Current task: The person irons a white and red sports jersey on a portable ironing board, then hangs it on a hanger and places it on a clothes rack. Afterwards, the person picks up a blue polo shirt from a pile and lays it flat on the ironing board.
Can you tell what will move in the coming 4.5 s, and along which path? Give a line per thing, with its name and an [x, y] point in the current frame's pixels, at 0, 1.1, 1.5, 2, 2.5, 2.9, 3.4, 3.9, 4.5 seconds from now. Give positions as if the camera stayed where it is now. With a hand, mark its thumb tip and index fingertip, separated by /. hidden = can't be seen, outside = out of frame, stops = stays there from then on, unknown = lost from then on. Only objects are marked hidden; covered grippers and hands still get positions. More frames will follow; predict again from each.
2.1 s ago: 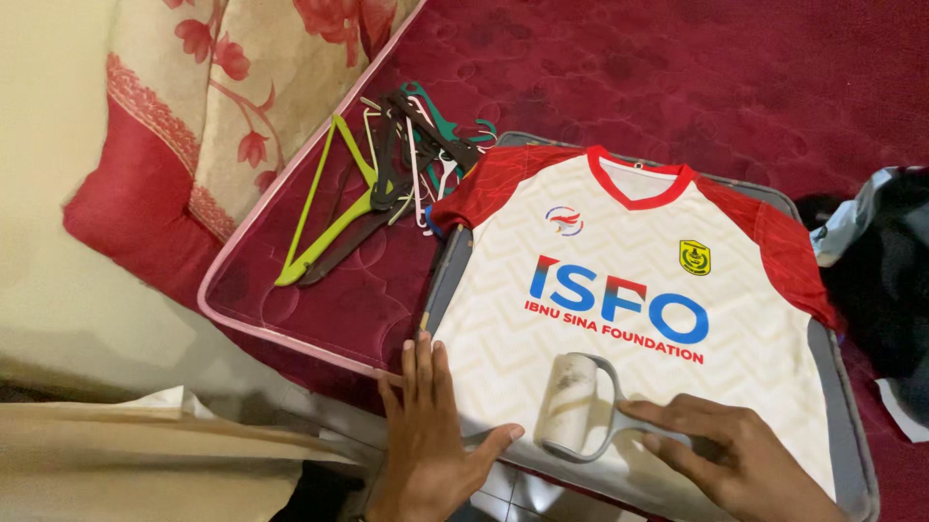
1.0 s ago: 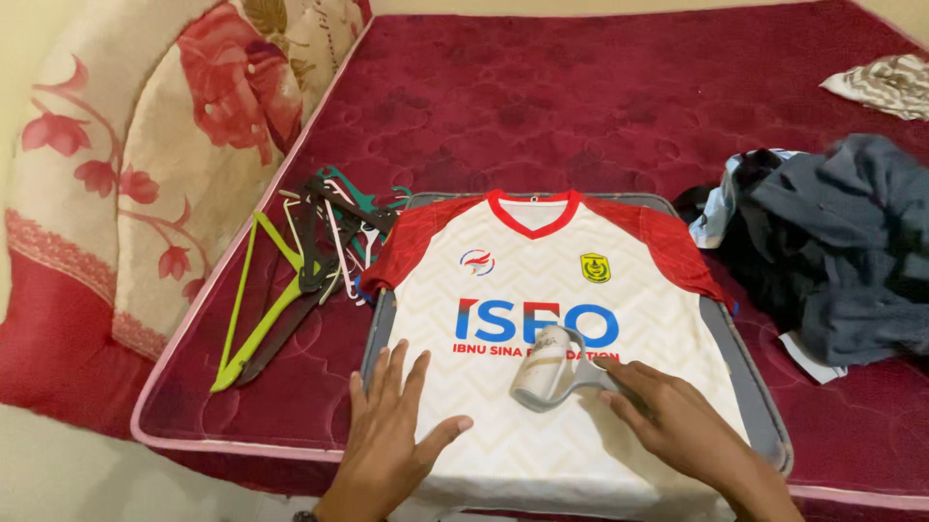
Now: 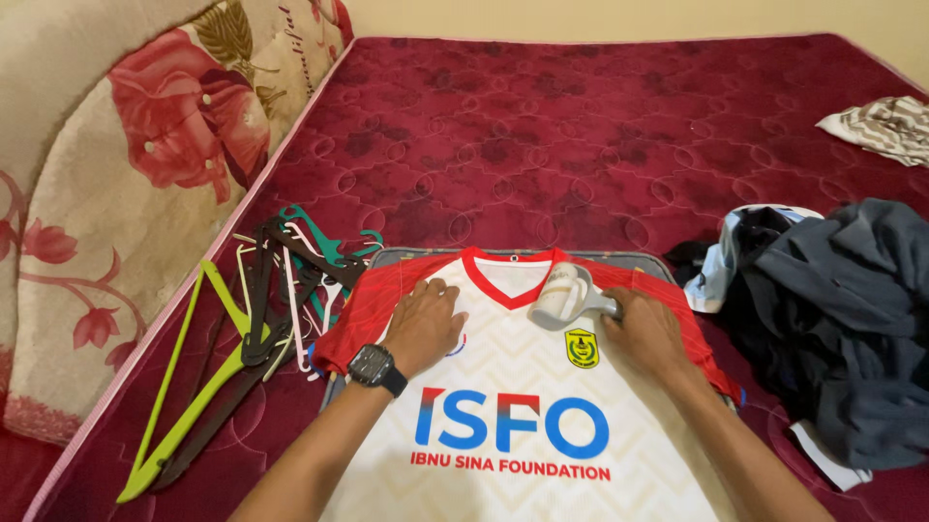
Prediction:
gray-handled lint roller: [568, 297] [566, 223] [560, 201] [563, 195] [575, 267] [589, 340] [632, 392] [643, 400] [714, 488]
white and red sports jersey: [511, 428] [508, 378] [509, 360] [511, 356] [515, 374] stops
left hand: [463, 319]/[454, 297] [438, 229]/[436, 224] [435, 212]/[437, 197] [456, 233]/[438, 196] [487, 340]/[468, 293] [543, 462]/[520, 389] outside/[415, 451] outside/[533, 451] outside/[610, 463]
right hand: [606, 318]/[606, 293] [577, 236]/[601, 230] [592, 218]/[596, 205] [586, 215]/[590, 199] [602, 288]/[614, 271] [627, 392]/[624, 340] [683, 458]/[677, 400] [688, 460]/[669, 402] outside/[747, 492]

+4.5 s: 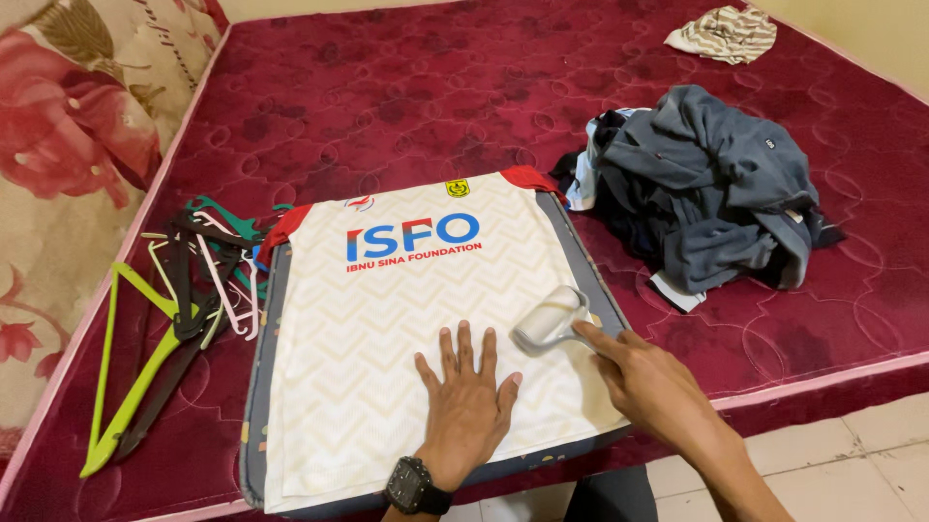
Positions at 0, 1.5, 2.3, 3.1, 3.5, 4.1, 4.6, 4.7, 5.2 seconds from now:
gray-handled lint roller: [555, 322] [609, 369] [563, 320] [636, 383] [624, 358] [549, 308] [620, 386] [632, 398] [568, 342]
left hand: [516, 378]/[487, 330] [551, 413]/[497, 334] [632, 453]/[623, 424] [568, 409]/[557, 362] [576, 417]/[553, 362] [554, 411]/[549, 388] [531, 411]/[513, 361] [530, 413]/[508, 362] [533, 412]/[491, 355]
right hand: [600, 359]/[578, 319] [668, 419]/[646, 374] [612, 357]/[592, 315] [698, 428]/[671, 383] [689, 398]/[661, 348] [588, 349]/[571, 311] [676, 440]/[655, 392] [700, 460]/[676, 408] [613, 380]/[594, 335]

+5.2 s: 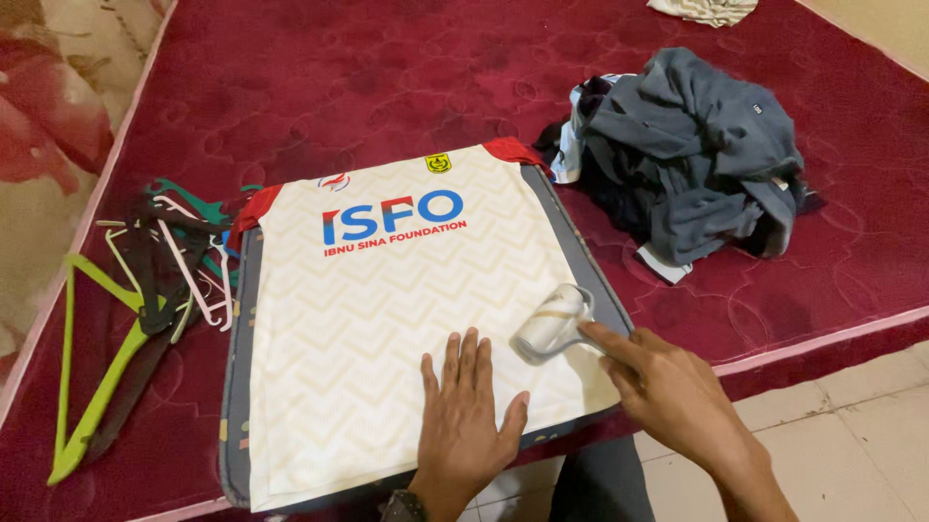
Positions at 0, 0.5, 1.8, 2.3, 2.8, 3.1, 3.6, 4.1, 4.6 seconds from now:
gray-handled lint roller: [557, 325] [543, 325] [494, 320] [585, 384] [504, 370] [449, 359] [540, 390] [461, 404] [439, 413]
left hand: [523, 397]/[479, 341] [518, 398]/[476, 342] [488, 413]/[444, 357] [483, 413]/[440, 356] [442, 418]/[405, 370] [421, 426]/[390, 380] [415, 425]/[376, 380] [397, 438]/[356, 392] [376, 448]/[342, 399]
right hand: [604, 362]/[584, 316] [593, 363]/[567, 317] [541, 356]/[515, 312] [652, 430]/[622, 385] [561, 393]/[531, 354] [505, 387]/[471, 347] [608, 402]/[570, 378] [521, 408]/[478, 388] [499, 418]/[457, 393]

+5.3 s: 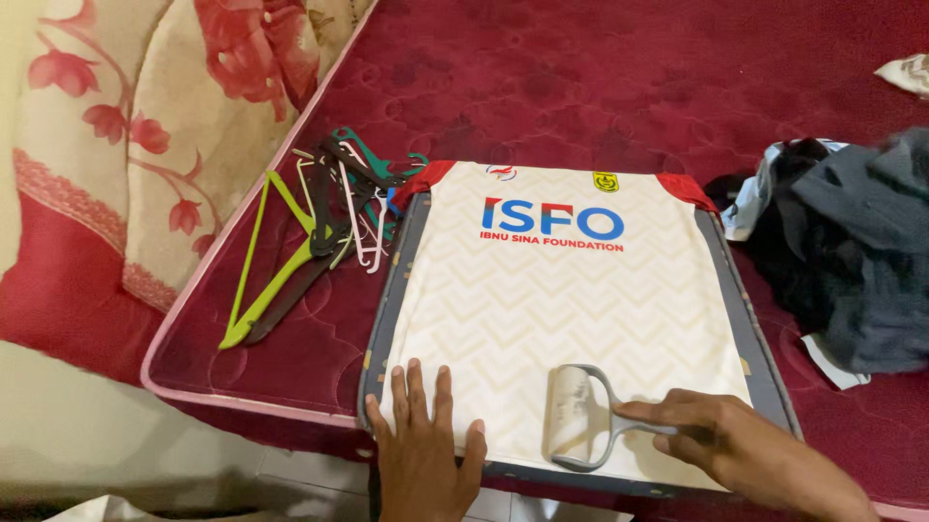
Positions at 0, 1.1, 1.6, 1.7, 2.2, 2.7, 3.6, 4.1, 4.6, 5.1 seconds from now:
gray-handled lint roller: [584, 418] [603, 428] [535, 404] [507, 397] [430, 384] [503, 403] [462, 393] [459, 390] [423, 383] [439, 388]
left hand: [475, 424]/[437, 371] [430, 423]/[413, 374] [418, 420]/[395, 371] [415, 423]/[392, 372] [384, 417]/[377, 374] [392, 390]/[377, 381] [391, 401]/[373, 395] [364, 403]/[357, 405] [369, 401]/[353, 414] [356, 412]/[347, 426]
right hand: [660, 450]/[617, 407] [686, 469]/[650, 430] [607, 436]/[572, 398] [565, 424]/[536, 388] [496, 412]/[455, 375] [572, 437]/[533, 400] [524, 422]/[488, 383] [519, 419]/[483, 381] [488, 405]/[444, 371] [503, 415]/[462, 377]

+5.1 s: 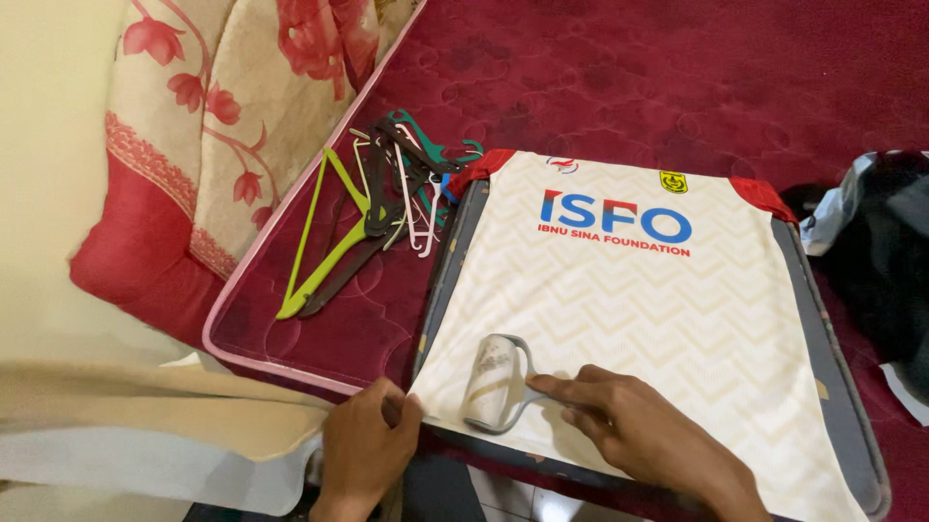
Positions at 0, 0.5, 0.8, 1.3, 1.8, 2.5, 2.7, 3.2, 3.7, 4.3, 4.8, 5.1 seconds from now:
gray-handled lint roller: [499, 383] [515, 388] [494, 382] [463, 370] [529, 396] [535, 354] [510, 331] [495, 317] [557, 337] [504, 274] [520, 286] [539, 306]
left hand: [411, 396]/[401, 409] [434, 375]/[413, 388] [424, 372]/[412, 379] [418, 372]/[414, 367] [461, 320]/[461, 310] [457, 302]/[443, 305] [457, 299]/[442, 305] [455, 297]/[440, 302] [474, 324]/[468, 289] [492, 355]/[458, 301] [508, 369]/[456, 301] [506, 373]/[456, 301]
right hand: [564, 417]/[523, 374] [576, 423]/[539, 381] [560, 416]/[517, 375] [528, 405]/[486, 363] [604, 448]/[553, 392] [588, 407]/[563, 352] [566, 373]/[535, 323] [551, 363]/[520, 314] [603, 390]/[588, 333] [542, 313]/[526, 277] [562, 327]/[543, 290] [588, 344]/[565, 304]

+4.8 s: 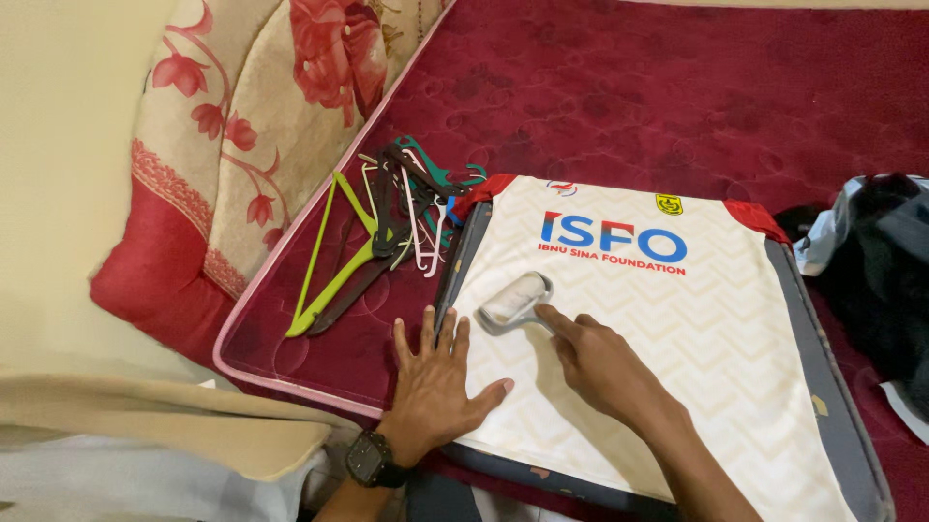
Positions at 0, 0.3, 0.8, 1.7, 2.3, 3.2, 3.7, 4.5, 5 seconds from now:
gray-handled lint roller: [518, 303] [537, 322] [491, 274] [542, 332] [503, 281] [523, 412] [495, 343] [494, 397] [469, 382]
left hand: [508, 385]/[457, 318] [506, 388]/[457, 318] [503, 387]/[476, 330] [488, 403]/[448, 339] [472, 416]/[426, 352] [433, 409]/[424, 352] [424, 407]/[425, 354] [423, 412]/[421, 358] [419, 418]/[432, 368]
right hand: [560, 343]/[541, 306] [585, 360]/[563, 321] [525, 303]/[509, 274] [582, 382]/[562, 336] [514, 326]/[514, 288] [541, 487]/[540, 419] [505, 407]/[508, 353] [531, 467]/[518, 403] [519, 439]/[492, 383]

